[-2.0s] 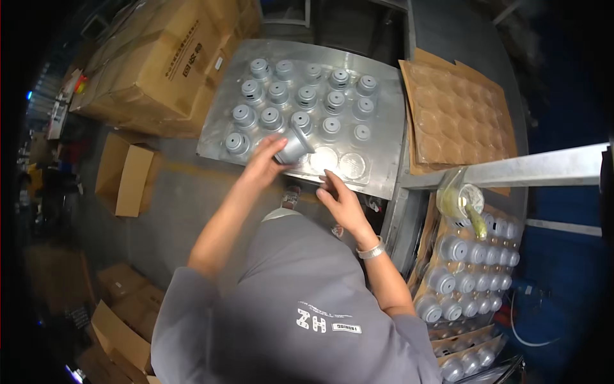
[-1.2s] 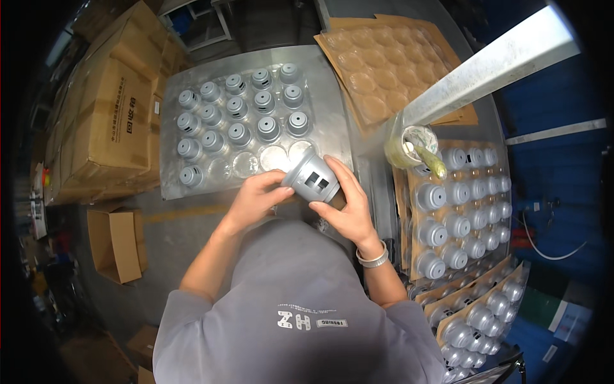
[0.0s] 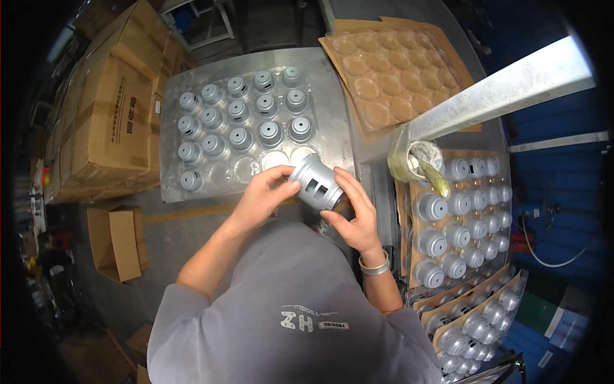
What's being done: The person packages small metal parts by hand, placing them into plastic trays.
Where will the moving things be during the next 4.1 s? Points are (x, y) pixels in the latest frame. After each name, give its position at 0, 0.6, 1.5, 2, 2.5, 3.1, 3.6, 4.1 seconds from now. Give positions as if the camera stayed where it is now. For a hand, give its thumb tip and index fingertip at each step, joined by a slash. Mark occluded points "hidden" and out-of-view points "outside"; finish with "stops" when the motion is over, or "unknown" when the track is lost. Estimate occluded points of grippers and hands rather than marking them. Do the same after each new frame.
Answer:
left hand: (299, 183)/(304, 178) (292, 195)/(302, 165) (296, 209)/(301, 194) (297, 215)/(305, 191) (296, 210)/(302, 192) (289, 188)/(307, 181) (294, 206)/(302, 187) (297, 207)/(305, 192)
right hand: (324, 213)/(338, 177) (323, 214)/(339, 179) (340, 203)/(340, 178) (343, 199)/(341, 177) (342, 196)/(339, 179) (335, 208)/(334, 181) (338, 198)/(342, 175) (342, 196)/(342, 178)

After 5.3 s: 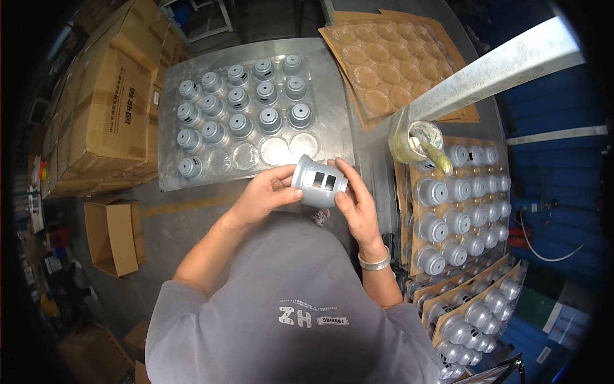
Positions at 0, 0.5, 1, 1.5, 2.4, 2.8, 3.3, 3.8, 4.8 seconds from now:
silver metal cup-shaped part: (319, 182) (319, 183) (319, 174) (320, 170) (312, 177) (320, 174) (320, 175) (317, 179) (324, 176)
left hand: (302, 198)/(310, 170) (304, 201)/(310, 169) (298, 189)/(305, 177) (302, 196)/(311, 180) (290, 160)/(311, 165) (305, 201)/(311, 171) (302, 190)/(313, 169) (301, 164)/(310, 175) (306, 186)/(316, 170)
right hand: (340, 191)/(337, 164) (340, 191)/(339, 163) (339, 185)/(339, 159) (342, 179)/(341, 157) (332, 188)/(333, 159) (341, 180)/(340, 160) (337, 191)/(340, 159) (331, 204)/(337, 166) (346, 184)/(341, 158)

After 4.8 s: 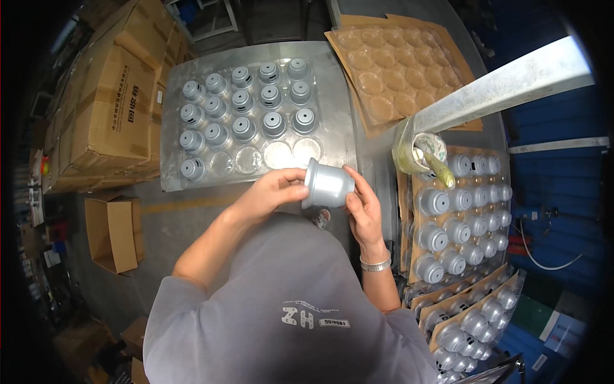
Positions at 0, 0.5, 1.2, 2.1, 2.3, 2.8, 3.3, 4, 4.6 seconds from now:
silver metal cup-shaped part: (327, 185) (326, 177) (323, 179) (341, 189) (481, 240) (551, 332) (529, 184) (505, 164) (504, 164)
silver metal cup-shaped part: (217, 134) (217, 134) (217, 134) (217, 134) (217, 134) (217, 134) (217, 134) (217, 134) (203, 129)
left hand: (310, 195)/(320, 178) (306, 190)/(317, 179) (302, 181)/(313, 172) (312, 212)/(323, 183) (333, 212)/(353, 186) (381, 228)/(389, 220) (379, 228)/(387, 218) (217, 167)/(208, 153) (213, 140)/(207, 123)
right hand: (349, 194)/(345, 167) (344, 199)/(348, 166) (343, 196)/(348, 168) (351, 223)/(385, 176) (451, 271)/(512, 247) (549, 328)/(553, 338) (526, 183)/(539, 185) (517, 158)/(512, 156) (291, 211)/(286, 201)

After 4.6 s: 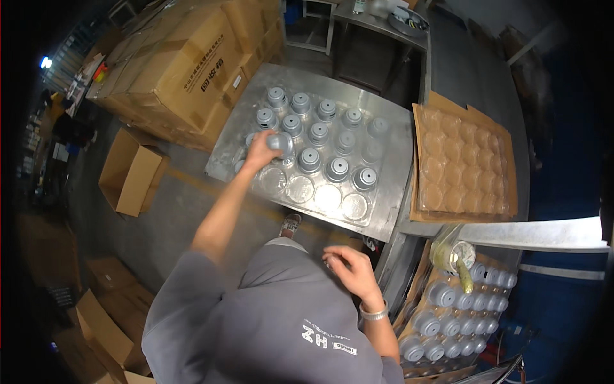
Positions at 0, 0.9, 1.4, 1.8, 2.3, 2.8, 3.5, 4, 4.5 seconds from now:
silver metal cup-shaped part: (279, 145) (390, 252) (389, 262) (394, 259) (402, 259) (406, 253) (402, 248) (397, 251) (397, 254)
left hand: (277, 155)/(278, 136) (352, 245)/(357, 235) (353, 239)/(359, 245) (349, 252)/(359, 242) (356, 252)/(366, 241) (361, 246)/(369, 235) (355, 243)/(364, 231) stops
right hand: (331, 258)/(329, 247) (393, 244)/(382, 228) (390, 256)/(384, 236) (382, 267)/(391, 238) (385, 270)/(399, 238) (384, 270)/(402, 237) (384, 261)/(395, 233) (379, 262)/(391, 235) (373, 266)/(391, 239)

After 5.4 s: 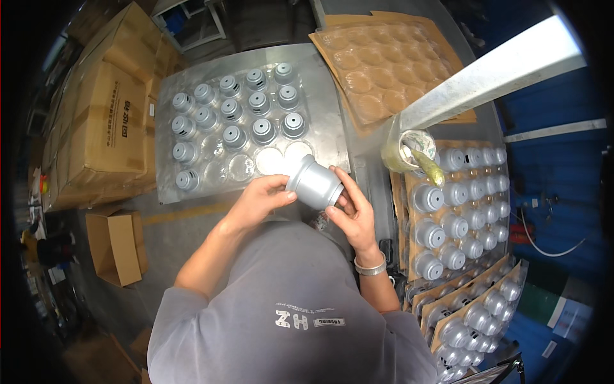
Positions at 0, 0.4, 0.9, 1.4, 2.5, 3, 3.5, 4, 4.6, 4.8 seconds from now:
silver metal cup-shaped part: (315, 183) (341, 189) (560, 243) (565, 307) hidden hidden hidden hidden hidden hidden
clear plastic tray with cardboard sheet: (385, 70) (385, 70) (385, 70) (385, 70) (385, 70) (385, 70) (392, 73) (328, 28) (164, 120) (189, 133)
left hand: (293, 195)/(299, 185) (307, 211)/(314, 196) (323, 197)/(331, 186) (348, 197)/(353, 192) (238, 153)/(231, 138) (269, 119)/(267, 106) (358, 86)/(356, 89) (262, 56)/(256, 44) (94, 238)/(78, 220) (89, 240)/(77, 224)
right hand: (329, 209)/(337, 170) (339, 218)/(362, 170) (550, 251)/(567, 256) (565, 306)/(564, 322) (514, 256)/(514, 245) (290, 206)/(287, 193) (320, 212)/(319, 199) (329, 198)/(329, 182) (310, 123)/(332, 89) (306, 148)/(312, 124)

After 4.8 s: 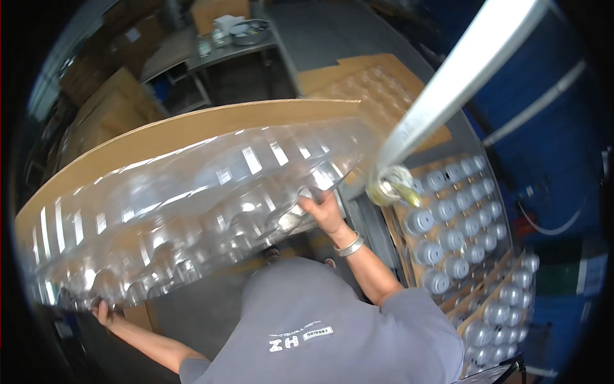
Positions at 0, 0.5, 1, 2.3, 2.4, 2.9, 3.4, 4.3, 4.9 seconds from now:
clear plastic tray with cardboard sheet: (197, 202) (368, 182) (428, 186) (487, 210) (472, 215) (447, 219) (445, 220) (450, 216) (450, 228)
left hand: (106, 301)/(91, 285) (137, 232)/(132, 206) (365, 273)/(364, 215) (446, 265)/(443, 247) (442, 263)/(439, 248) (430, 257)/(425, 253) (433, 259)/(425, 256) (430, 259)/(423, 264) (428, 262)/(423, 262)
right hand: (300, 202)/(301, 180) (482, 256)/(490, 233) (556, 199)/(553, 197) (552, 183)/(561, 182) (543, 184)/(554, 176) (468, 229)/(472, 210) (468, 221)/(473, 200) (464, 214)/(462, 214) (462, 204)/(467, 195)

